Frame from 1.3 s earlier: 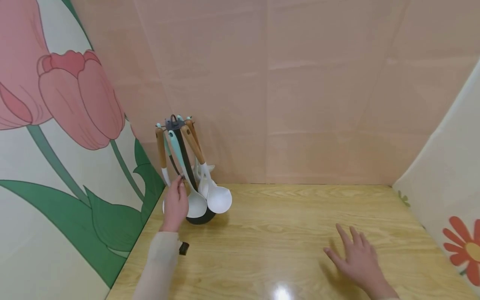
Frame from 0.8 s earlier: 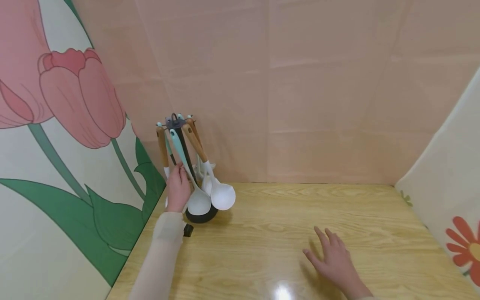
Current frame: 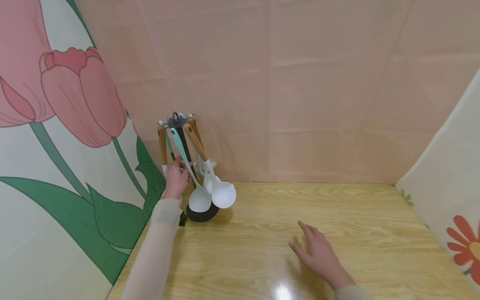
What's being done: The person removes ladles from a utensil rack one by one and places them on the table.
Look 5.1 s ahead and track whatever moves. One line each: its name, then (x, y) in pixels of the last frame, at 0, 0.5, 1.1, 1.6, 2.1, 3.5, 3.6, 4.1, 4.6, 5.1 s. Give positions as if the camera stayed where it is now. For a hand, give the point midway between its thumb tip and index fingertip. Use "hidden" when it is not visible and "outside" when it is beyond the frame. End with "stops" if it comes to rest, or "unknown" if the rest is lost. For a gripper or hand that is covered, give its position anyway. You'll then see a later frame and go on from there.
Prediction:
right hand: (304, 233) (281, 225) (251, 210) (235, 192) (229, 182) (219, 187) (219, 188) (217, 187) (218, 186) (222, 186)

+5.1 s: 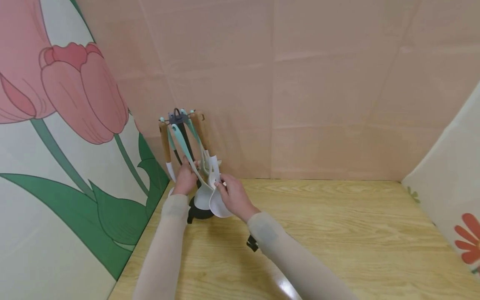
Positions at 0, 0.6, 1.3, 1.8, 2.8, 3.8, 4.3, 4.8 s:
white ladle with wooden handle: (216, 172) (223, 174) (227, 180) (231, 185) (235, 206) (231, 215) stops
right hand: (225, 183) (230, 187) (234, 194) (237, 200) (241, 215) (240, 221) stops

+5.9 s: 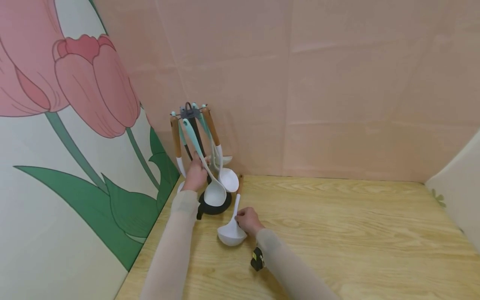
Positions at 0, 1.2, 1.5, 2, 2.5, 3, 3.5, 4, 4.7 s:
white ladle with wooden handle: (219, 153) (219, 153) (219, 153) (219, 153) (219, 153) (219, 154) (216, 155) (216, 157) (211, 164)
pale ladle with teal handle: (204, 162) (204, 162) (204, 162) (204, 162) (204, 162) (204, 162) (200, 165) (196, 164) (190, 154)
left hand: (215, 157) (215, 157) (215, 157) (215, 156) (215, 157) (215, 157) (207, 159) (203, 161) (209, 154)
right hand: (245, 217) (247, 215) (249, 209) (241, 185) (235, 174) (231, 170) (228, 169) (228, 170) (221, 176)

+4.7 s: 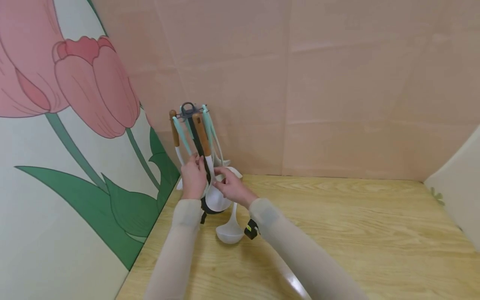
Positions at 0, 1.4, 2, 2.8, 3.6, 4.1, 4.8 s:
right hand: (220, 176) (218, 188) stops

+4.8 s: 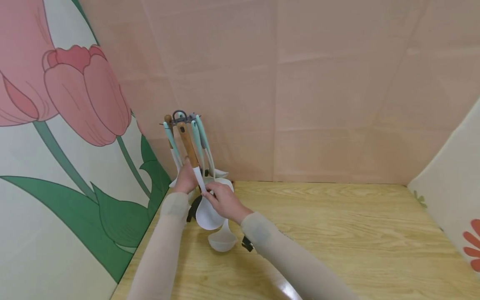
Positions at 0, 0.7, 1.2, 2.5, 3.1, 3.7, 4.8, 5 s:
white ladle with wooden handle: (199, 176) (204, 177) (211, 176) (219, 186) (231, 192) (242, 200) (248, 217) (248, 218)
right hand: (212, 195) (215, 195) (221, 194) (236, 201) (246, 205) (254, 212) (260, 226) (260, 226)

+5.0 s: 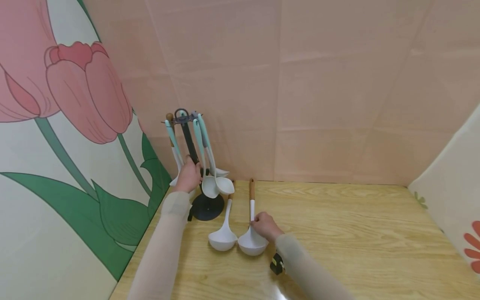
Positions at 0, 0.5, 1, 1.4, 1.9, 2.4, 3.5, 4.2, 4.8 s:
white ladle with wooden handle: (252, 217) (252, 218) (249, 229) stops
right hand: (261, 226) (260, 225) (263, 219) (261, 213) (241, 200) (223, 192) (213, 177) stops

